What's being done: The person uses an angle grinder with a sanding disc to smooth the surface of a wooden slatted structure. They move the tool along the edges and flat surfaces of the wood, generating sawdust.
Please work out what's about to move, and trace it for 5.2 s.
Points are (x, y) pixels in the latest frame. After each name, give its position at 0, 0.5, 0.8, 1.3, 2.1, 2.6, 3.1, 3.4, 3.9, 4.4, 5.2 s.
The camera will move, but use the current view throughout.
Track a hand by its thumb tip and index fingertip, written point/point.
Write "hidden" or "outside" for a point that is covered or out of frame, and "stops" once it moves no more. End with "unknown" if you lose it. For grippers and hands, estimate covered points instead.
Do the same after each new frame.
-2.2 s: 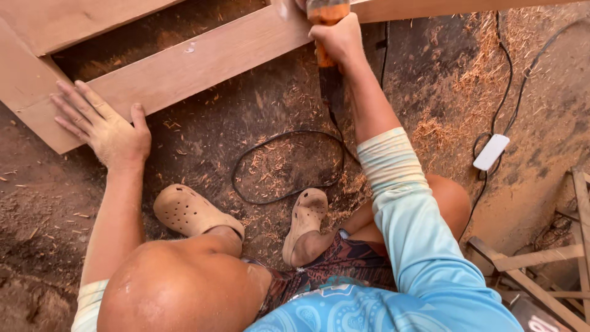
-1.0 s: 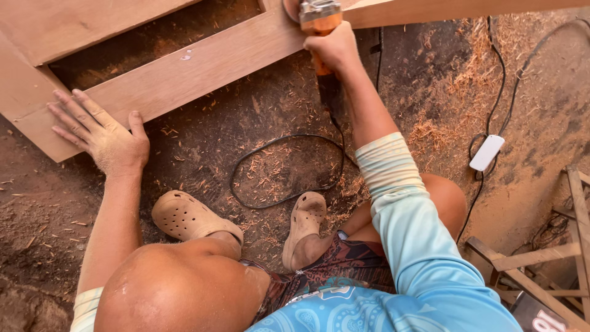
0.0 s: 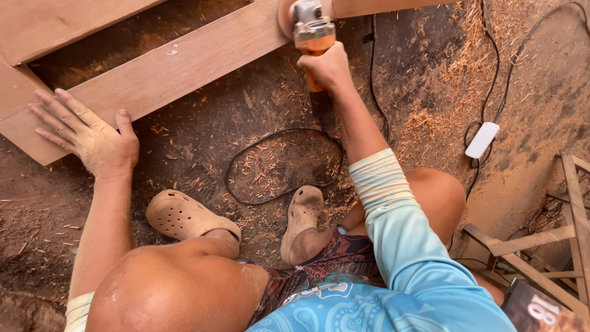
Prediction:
orange angle grinder with sanding disc: (316, 53) (299, 63) (256, 90) (153, 137) (90, 142) (39, 153) (39, 150) (47, 150) (38, 160) (80, 149) (158, 136)
left hand: (122, 122)/(55, 100) (121, 118)/(53, 98) (91, 145)/(33, 134) (140, 195)/(140, 187) (128, 160)/(160, 150) (89, 168)/(122, 154) (92, 168)/(125, 161) (95, 167)/(123, 157) (103, 170)/(129, 159) (128, 167)/(157, 166) (149, 176)/(177, 176)
right hand: (302, 64)/(307, 57) (284, 71)/(293, 65) (244, 98)/(256, 90) (139, 146)/(155, 131) (74, 159)/(94, 150) (21, 169)/(45, 152) (30, 171)/(49, 153) (30, 167)/(50, 152) (19, 181)/(44, 160) (64, 167)/(89, 155) (146, 154)/(161, 137)

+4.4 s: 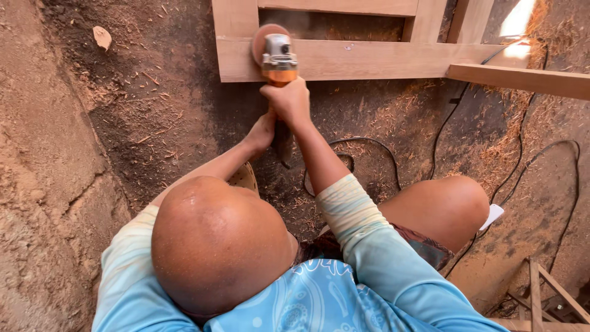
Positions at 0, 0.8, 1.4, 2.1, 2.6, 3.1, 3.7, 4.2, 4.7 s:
orange angle grinder with sanding disc: (280, 81) (322, 98) (310, 99) (264, 109) (368, 109) (406, 88) (404, 84) (362, 81) (376, 81)
left hand: (277, 112)/(288, 122) (285, 125)/(294, 137) (299, 151)/(302, 141) (289, 160)/(288, 147) (308, 159)/(310, 149) (300, 139)/(302, 129) (291, 115)/(289, 100) (226, 75)/(201, 52) (229, 79)/(207, 55)
right hand: (265, 88)/(276, 88) (309, 107)/(318, 100) (297, 104)/(304, 101) (257, 118)/(269, 105) (356, 114)/(361, 112) (392, 87)/(399, 82) (391, 88)/(396, 84) (351, 87)/(362, 82) (367, 85)/(376, 80)

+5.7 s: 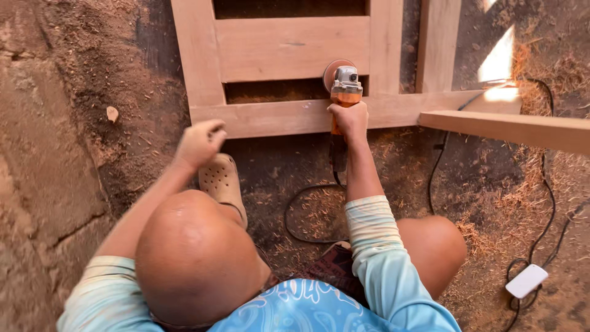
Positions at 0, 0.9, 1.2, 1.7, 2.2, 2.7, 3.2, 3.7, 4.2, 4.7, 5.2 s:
orange angle grinder with sanding disc: (345, 106) (334, 69) (347, 59) (271, 59) (308, 55) (367, 45) (304, 44) (349, 50) (325, 52) (238, 44) (226, 47)
left hand: (223, 132)/(223, 123) (215, 89)/(214, 85) (220, 93)/(219, 89) (201, 92)/(197, 85) (201, 87)/(183, 67) (203, 87)/(186, 67) (203, 89)/(186, 69) (204, 88)/(187, 69) (199, 88)/(180, 67) (190, 89)/(171, 70) (241, 87)/(248, 89)
right hand: (331, 108)/(339, 108) (320, 68)/(330, 66) (333, 59)/(338, 60) (258, 63)/(270, 62) (294, 59)/(304, 58) (353, 44)/(359, 44) (293, 50)/(304, 49) (336, 54)/(342, 54) (311, 52)/(316, 52) (225, 49)/(237, 49) (214, 52)/(226, 53)

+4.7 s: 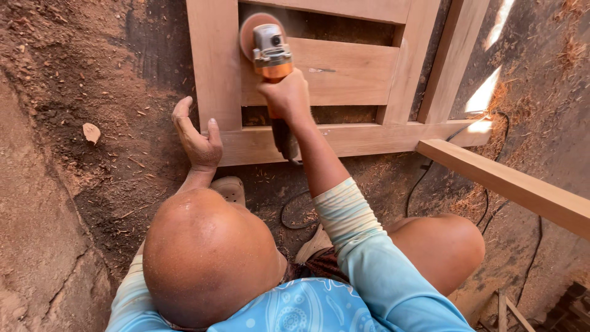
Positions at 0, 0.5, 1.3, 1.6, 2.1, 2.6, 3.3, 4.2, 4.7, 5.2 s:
orange angle grinder with sanding disc: (276, 78) (261, 80) (281, 84) (274, 81) (272, 71) (307, 96) (343, 88) (406, 111) (413, 93) (423, 84)
left hand: (210, 121)/(187, 99) (273, 124)/(274, 119) (287, 127)/(286, 117) (283, 123)/(281, 115) (280, 116)/(280, 111) (296, 145)/(293, 144) (293, 153)/(295, 151) (300, 155)/(301, 155) (305, 159)/(305, 157) (306, 157)/(307, 157)
right hand: (262, 84)/(272, 81) (248, 85)/(259, 84) (262, 89)/(273, 88) (254, 85)/(266, 86) (255, 79)/(265, 82) (290, 97)/(298, 98) (330, 90)/(335, 90) (394, 110)/(396, 109) (402, 92)/(406, 90) (410, 83)/(413, 83)

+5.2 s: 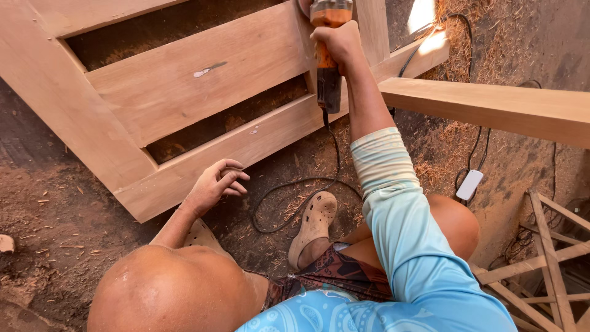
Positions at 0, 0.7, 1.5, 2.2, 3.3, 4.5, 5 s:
orange angle grinder with sanding disc: (330, 32) (337, 61) (329, 85) (306, 92) (169, 163) (253, 134) (168, 162)
left hand: (236, 171)/(241, 167) (237, 171)/(242, 166) (246, 174)/(251, 169) (247, 175)/(251, 169) (217, 190)/(216, 175) (241, 189)/(243, 177) (220, 193)/(221, 189)
right hand: (314, 38)/(320, 35) (320, 66)/(325, 63) (318, 88)/(323, 84) (292, 97)/(296, 95) (165, 178)/(172, 153) (236, 141)/(246, 135) (160, 176)/(169, 155)

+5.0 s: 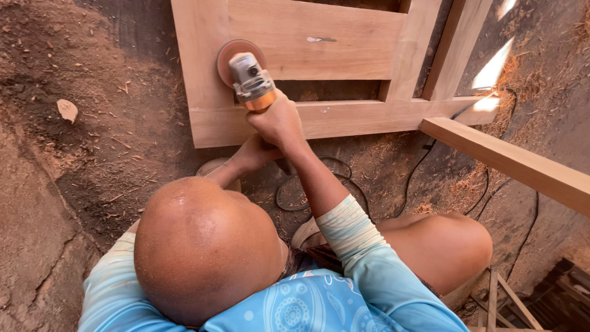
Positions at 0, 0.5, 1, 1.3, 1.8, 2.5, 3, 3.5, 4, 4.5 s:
orange angle grinder with sanding disc: (261, 103) (290, 90) (329, 67) (291, 60) (314, 103) (265, 116) (312, 104) (386, 107) (267, 67) (281, 64)
left hand: (287, 151)/(286, 148) (285, 162)/(287, 152) (286, 159)/(290, 150) (287, 157)/(290, 148) (288, 165)/(291, 155) (280, 162)/(280, 155) (290, 165)/(293, 148) (297, 161)/(301, 148) (286, 142)/(288, 139) (289, 145)/(294, 138)
right hand: (251, 112)/(262, 98) (274, 95)/(287, 91) (312, 70)/(317, 67) (275, 66)/(285, 64) (298, 109)/(307, 104) (254, 121)/(267, 110) (296, 109)/(304, 106) (371, 104)/(374, 104) (257, 78)/(269, 66) (273, 77)/(281, 62)

